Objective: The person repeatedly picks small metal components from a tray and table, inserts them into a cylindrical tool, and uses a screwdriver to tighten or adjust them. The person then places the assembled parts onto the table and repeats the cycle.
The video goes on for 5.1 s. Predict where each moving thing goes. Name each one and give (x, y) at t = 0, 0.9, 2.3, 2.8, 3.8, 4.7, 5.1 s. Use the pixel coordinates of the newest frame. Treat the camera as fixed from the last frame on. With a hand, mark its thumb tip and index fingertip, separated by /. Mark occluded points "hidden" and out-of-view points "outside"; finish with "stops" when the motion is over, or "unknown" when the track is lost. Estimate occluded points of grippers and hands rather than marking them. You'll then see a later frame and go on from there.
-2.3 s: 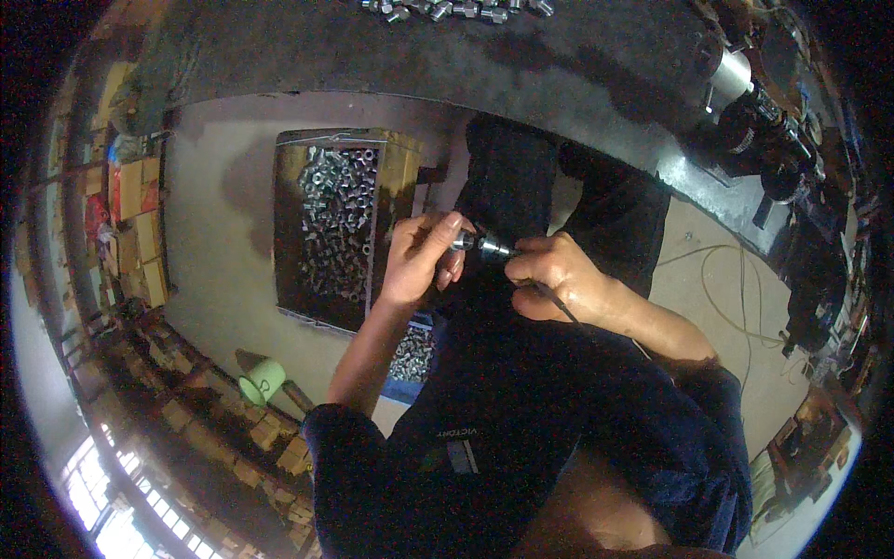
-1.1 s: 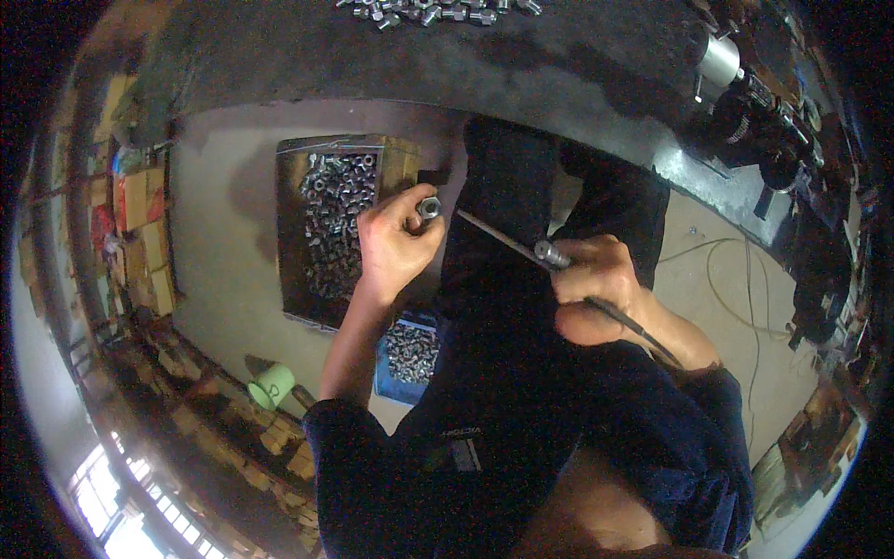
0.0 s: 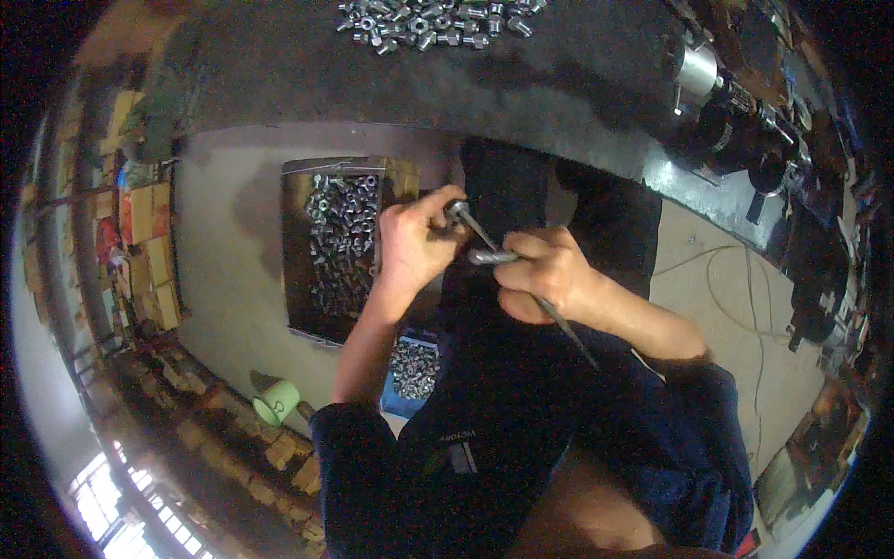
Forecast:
long thin metal file: (528, 286) (563, 272) (542, 293) (539, 297) (561, 298) (533, 295) (549, 287)
cylindrical metal gauge tool: (493, 257) (552, 245) (505, 259) (497, 258) (525, 261) (515, 284) (532, 261)
small silver metal fitting: hidden hidden (449, 254) (458, 248) (441, 234) (435, 209) (449, 63)
left hand: (458, 220)/(457, 199) (350, 92)/(341, 74) (431, 246)/(451, 231) (440, 231)/(465, 243) (452, 239)/(449, 221) (439, 219)/(438, 204) (462, 69)/(448, 56)
right hand: (509, 293)/(524, 285) (551, 290)/(569, 291) (520, 312)/(538, 297) (517, 310)/(524, 294) (539, 313)/(559, 301) (527, 311)/(546, 308) (540, 306)/(560, 301)

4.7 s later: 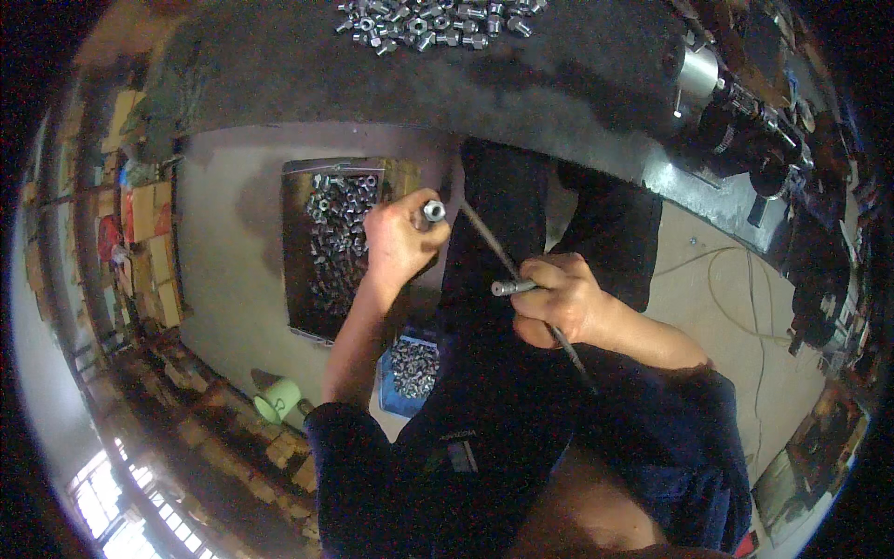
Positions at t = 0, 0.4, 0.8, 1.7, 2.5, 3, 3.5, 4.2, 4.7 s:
long thin metal file: (531, 298) (547, 289) (560, 282) (544, 291) (547, 296) (544, 297) (539, 291) (540, 290) (555, 298)
cylindrical metal gauge tool: (513, 286) (530, 264) (543, 256) (529, 263) (523, 263) (507, 260) (491, 253) (497, 254) (537, 277)
small silver metal fitting: (433, 211) (447, 64) hidden hidden hidden hidden hidden hidden hidden
small silver metal fitting: hidden hidden hidden hidden (379, 225) (445, 242) (467, 244) (476, 244) (436, 217)
left hand: (438, 221)/(436, 206) (461, 70)/(447, 58) outside (326, 295)/(316, 285) (360, 229)/(367, 211) (425, 223)/(454, 221) (457, 236)/(461, 231) (485, 264)/(488, 238) (440, 224)/(440, 201)
right hand: (524, 314)/(543, 311) (538, 309)/(558, 304) (543, 306)/(569, 300) (539, 305)/(555, 301) (533, 311)/(550, 304) (524, 311)/(538, 298) (516, 306)/(524, 290) (516, 305)/(521, 290) (543, 320)/(575, 311)

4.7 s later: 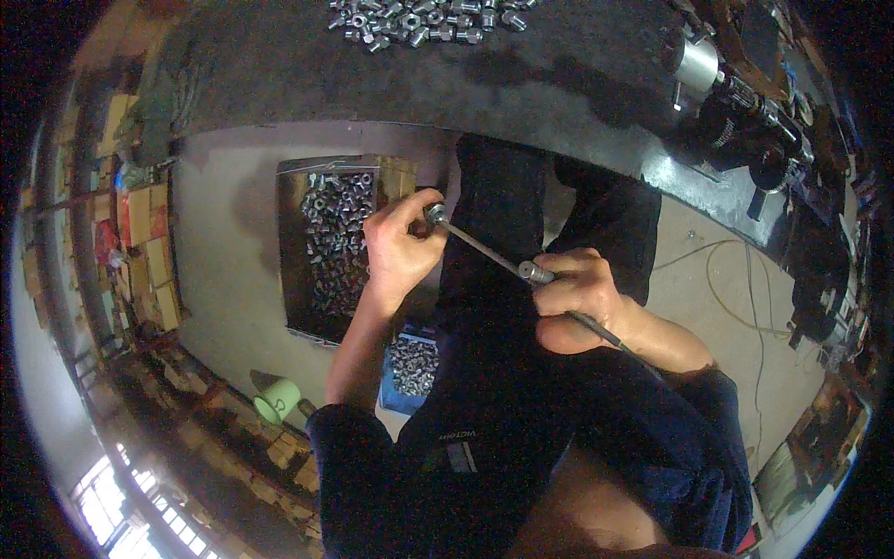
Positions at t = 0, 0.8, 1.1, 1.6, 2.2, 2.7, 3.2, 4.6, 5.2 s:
long thin metal file: (556, 295) (583, 260) (580, 274) (585, 275) (560, 269) (565, 271) (558, 286) (564, 287) (545, 277)
cylindrical metal gauge tool: (538, 274) (577, 238) (566, 242) (568, 243) (551, 240) (555, 242) (531, 249) (544, 257) (508, 241)
small silver metal fitting: (434, 214) (447, 125) (453, 95) outside hidden hidden hidden hidden hidden
small silver metal fitting: hidden hidden hidden hidden hidden hidden (401, 214) (437, 217) (465, 203)
left hand: (438, 220)/(438, 198) (450, 133)/(448, 116) (465, 99)/(458, 82) outside (321, 264)/(308, 257) (322, 249)/(317, 249) (409, 229)/(396, 197) (442, 224)/(439, 198) (464, 207)/(464, 182)
right hand: (544, 317)/(576, 308) (566, 287)/(591, 289) (564, 289)/(588, 288) (570, 288)/(588, 291) (540, 286)/(570, 282) (557, 283)/(568, 285) (540, 299)/(557, 293) (548, 311)/(575, 295) (523, 283)/(537, 276)

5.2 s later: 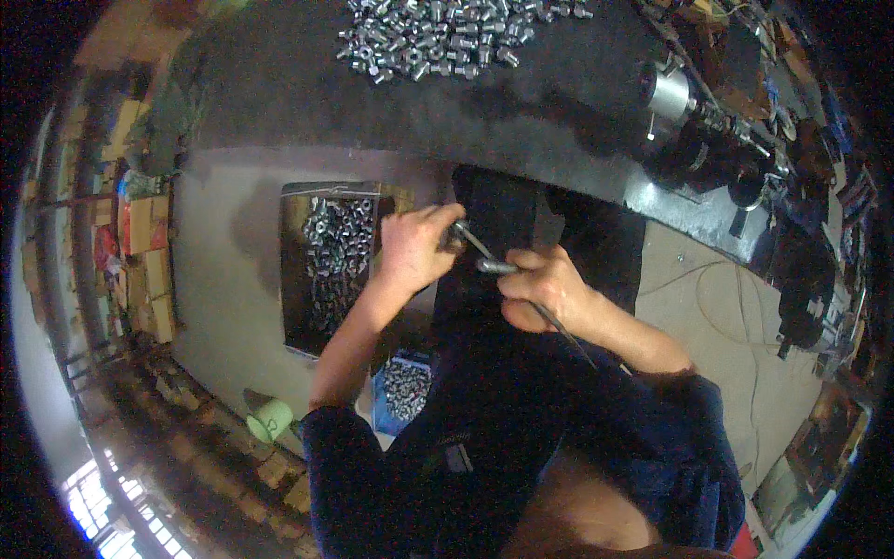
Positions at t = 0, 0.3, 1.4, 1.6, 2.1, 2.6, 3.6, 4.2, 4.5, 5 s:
long thin metal file: (531, 298) (552, 295) (538, 288) (538, 291) (541, 288) (536, 293) (521, 315) (551, 310) (543, 317) (549, 263)
cylindrical metal gauge tool: (496, 266) (535, 266) (522, 262) (519, 262) (525, 262) (515, 264) (487, 281) (526, 278) (521, 294) (542, 250)
small silver metal fitting: (457, 231) (444, 68) hidden hidden hidden hidden hidden hidden hidden hidden
small silver metal fitting: hidden hidden hidden hidden hidden hidden (464, 274) (439, 243) (445, 242) (460, 171)
left hand: (456, 234)/(455, 211) (451, 76)/(442, 61) (325, 309)/(320, 311) (324, 303)/(324, 306) (324, 310)/(323, 310) (323, 294)/(317, 290) (464, 280)/(463, 262) (447, 250)/(446, 233) (446, 249)/(446, 227) (463, 173)/(464, 152)
right hand: (510, 304)/(523, 298) (539, 310)/(559, 306) (533, 303)/(544, 299) (532, 305)/(543, 300) (533, 304)/(543, 297) (524, 314)/(536, 301) (506, 329)/(508, 309) (536, 319)/(557, 313) (532, 341)/(555, 328) (541, 289)/(557, 287)

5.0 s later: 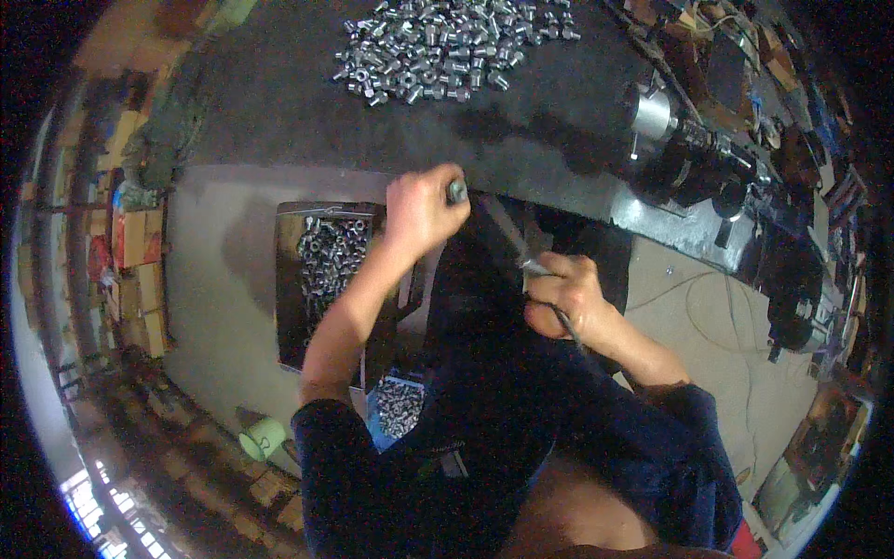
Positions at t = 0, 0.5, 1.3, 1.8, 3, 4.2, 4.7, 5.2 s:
long thin metal file: (542, 279) (584, 272) (577, 491) (558, 434) (529, 299) (527, 335) (505, 341) (510, 330)
cylindrical metal gauge tool: (535, 267) (592, 241) (689, 268) (676, 274) (520, 266) (492, 300) (467, 311) (485, 311)
small silver metal fitting: hidden hidden hidden hidden hidden (410, 268) (424, 282) (420, 268)
left hand: (458, 193)/(459, 172) (387, 104)/(383, 87) (319, 341)/(317, 338) (313, 336)/(314, 336) (321, 317)/(316, 309) (428, 273)/(418, 257) (426, 284)/(426, 270) (428, 272)/(424, 254)
right hand: (534, 305)/(549, 302) (581, 279)/(598, 300) (697, 395)/(668, 377) (699, 354)/(658, 361) (521, 313)/(536, 317) (510, 349)/(519, 334) (494, 360)/(506, 343) (499, 350)/(512, 339)

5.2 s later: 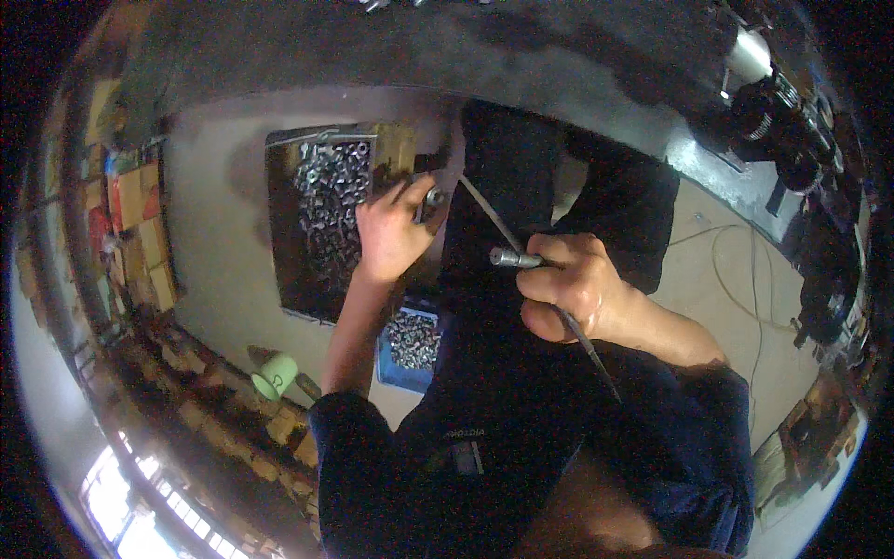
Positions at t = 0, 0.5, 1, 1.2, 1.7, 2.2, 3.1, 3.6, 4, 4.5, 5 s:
long thin metal file: (545, 284) (570, 294) (568, 293) (564, 291) (580, 296) (583, 295) (535, 297) (527, 279) (540, 276) (530, 275) (580, 286)
cylindrical metal gauge tool: (515, 259) (543, 256) (532, 246) (530, 249) (566, 260) (570, 261) (485, 243) (480, 226) (488, 230) (475, 223) (556, 247)
small silver metal fitting: (433, 200) (426, 199) (425, 204) (430, 208) (431, 205) (428, 198) (470, 204) (461, 206) (424, 193) (449, 195) (409, 187)
left hand: (443, 203)/(438, 183) (407, 187)/(435, 184) (398, 185)/(442, 196) (402, 188)/(443, 200) (401, 187)/(445, 197) (435, 199)/(439, 184) (466, 216)/(465, 187) (462, 213)/(462, 185) (432, 197)/(426, 176) (449, 201)/(451, 179) (391, 173)/(408, 170)
right hand: (530, 306)/(548, 296) (554, 313)/(582, 300) (550, 310)/(574, 293) (548, 308)/(570, 293) (566, 315)/(599, 304) (568, 321)/(600, 308) (512, 296)/(526, 282) (501, 285)/(517, 273) (518, 287)/(536, 277) (504, 279)/(523, 266) (568, 302)/(597, 297)

